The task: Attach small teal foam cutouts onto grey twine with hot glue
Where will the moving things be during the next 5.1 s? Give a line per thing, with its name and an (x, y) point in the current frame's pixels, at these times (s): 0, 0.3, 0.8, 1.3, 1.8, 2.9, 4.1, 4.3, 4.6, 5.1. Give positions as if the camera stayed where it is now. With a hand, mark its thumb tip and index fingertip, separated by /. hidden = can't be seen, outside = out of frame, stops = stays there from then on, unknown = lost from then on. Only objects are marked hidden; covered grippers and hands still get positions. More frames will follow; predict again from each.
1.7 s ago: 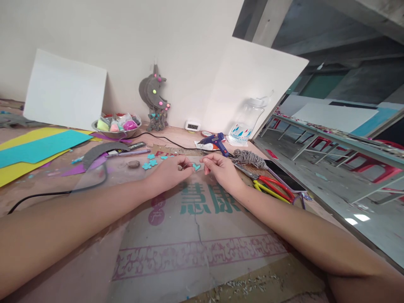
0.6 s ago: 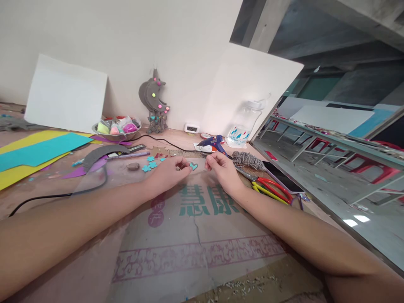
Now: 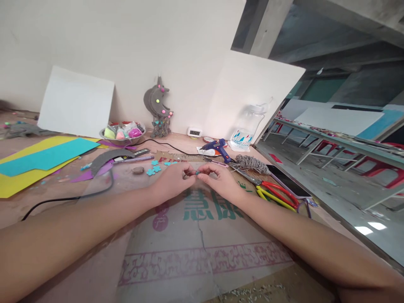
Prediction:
right hand: (198, 175)/(198, 173) (199, 174)/(199, 174) (201, 173)/(200, 174) (211, 159)/(209, 159) (210, 160)/(211, 167) (209, 162)/(216, 173) (201, 172)/(200, 176) (202, 171)/(200, 175) (208, 162)/(203, 160) (212, 159)/(213, 165)

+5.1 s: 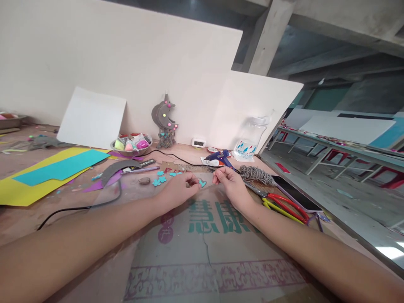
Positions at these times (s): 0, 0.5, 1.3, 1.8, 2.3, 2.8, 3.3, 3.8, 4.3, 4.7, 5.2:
grey twine piece with teal foam cutouts: (203, 183) (202, 182) (203, 183) (208, 177) (211, 173) (204, 180) (201, 179) (204, 183) (202, 182) (201, 182) (202, 185)
pink thread snips: hidden hidden hidden hidden hidden hidden hidden (215, 171) (222, 160) (215, 175) (210, 181)
left hand: (198, 186)/(197, 189) (199, 184)/(195, 188) (201, 178)/(203, 174) (196, 170)/(196, 166) (200, 179)/(197, 190) (202, 185)/(203, 189) (201, 180)/(199, 185) (202, 184)/(198, 191) (200, 182)/(197, 188) (198, 182)/(196, 188) (200, 185)/(198, 191)
right hand: (216, 170)/(216, 176) (211, 174)/(212, 182) (207, 181)/(208, 183) (212, 176)/(212, 180) (215, 173)/(215, 177) (209, 179)/(209, 181) (214, 171)/(211, 173) (222, 178)/(216, 175) (228, 165)/(222, 164) (218, 179)/(212, 172) (213, 184)/(208, 179)

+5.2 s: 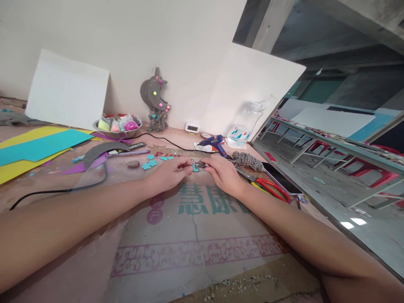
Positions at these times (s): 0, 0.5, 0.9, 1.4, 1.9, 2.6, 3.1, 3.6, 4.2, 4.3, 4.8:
pink thread snips: (203, 165) (202, 165) (210, 151) (202, 163) (202, 164) (202, 164) (201, 164) (202, 165) hidden hidden hidden
right hand: (205, 168)/(201, 163) (205, 169)/(201, 164) (212, 157)/(208, 152) (208, 165)/(202, 161) (206, 166)/(201, 163) (206, 166)/(201, 163) (207, 166)/(201, 163) (206, 167)/(201, 163) (203, 160)/(201, 160) (198, 164)/(197, 165) (201, 161)/(200, 163)

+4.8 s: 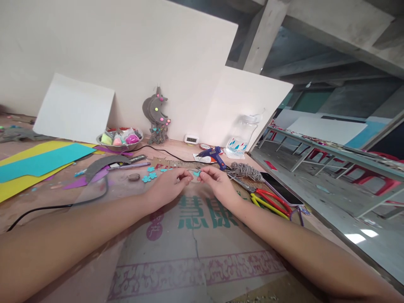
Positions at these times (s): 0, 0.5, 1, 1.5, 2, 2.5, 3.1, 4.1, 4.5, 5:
left hand: (190, 177)/(190, 183) (189, 171)/(191, 173) (191, 180)/(190, 189) (193, 176)/(192, 182) (190, 173)/(192, 179) (190, 176)/(189, 181) (192, 177)/(191, 182) (190, 174)/(188, 180) stops
right hand: (200, 173)/(199, 174) (200, 174)/(200, 179) (201, 173)/(200, 178) (198, 176)/(198, 182) (198, 177)/(198, 182) (196, 178)/(196, 183) (195, 179)/(198, 185) (197, 176)/(201, 179) (217, 158)/(220, 155) (209, 161)/(214, 158)

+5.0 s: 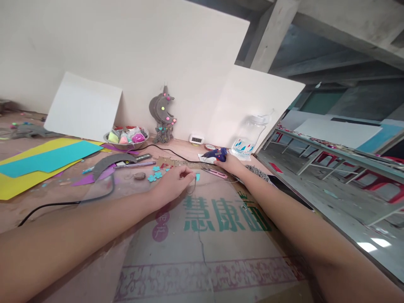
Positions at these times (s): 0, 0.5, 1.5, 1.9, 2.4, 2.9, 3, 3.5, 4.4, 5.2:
blue hot glue gun: (218, 155) (230, 150) (223, 184) (223, 185) (222, 185) (223, 185) (223, 185) (223, 185) (227, 177) (220, 153)
right hand: (215, 163)/(220, 160) (224, 158)/(222, 159) (216, 191)/(217, 184) (214, 191)/(215, 181) (214, 191)/(214, 182) (215, 190)/(215, 182) (215, 190)/(215, 182) (214, 191)/(215, 182) (221, 180)/(222, 185) (218, 155)/(222, 152)

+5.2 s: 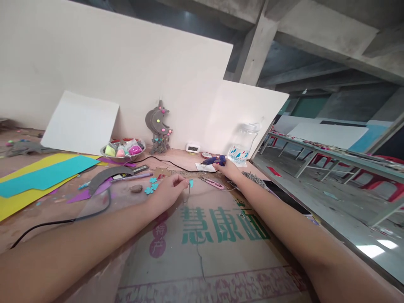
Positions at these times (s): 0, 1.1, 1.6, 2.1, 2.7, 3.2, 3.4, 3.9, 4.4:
left hand: (189, 181)/(186, 188) (188, 179)/(185, 186) (190, 182)/(187, 189) (192, 186)/(188, 193) (190, 184)/(188, 190) (191, 186)/(189, 191) (192, 186)/(189, 192) (195, 194)/(196, 181) (194, 194)/(196, 187)
right hand: (214, 163)/(218, 160) (198, 185)/(201, 189) (197, 187)/(197, 189) (197, 186)/(197, 191) (197, 191)/(197, 192) (196, 191)/(197, 193) (197, 190)/(197, 194) (199, 187)/(201, 193) (197, 189)/(200, 195)

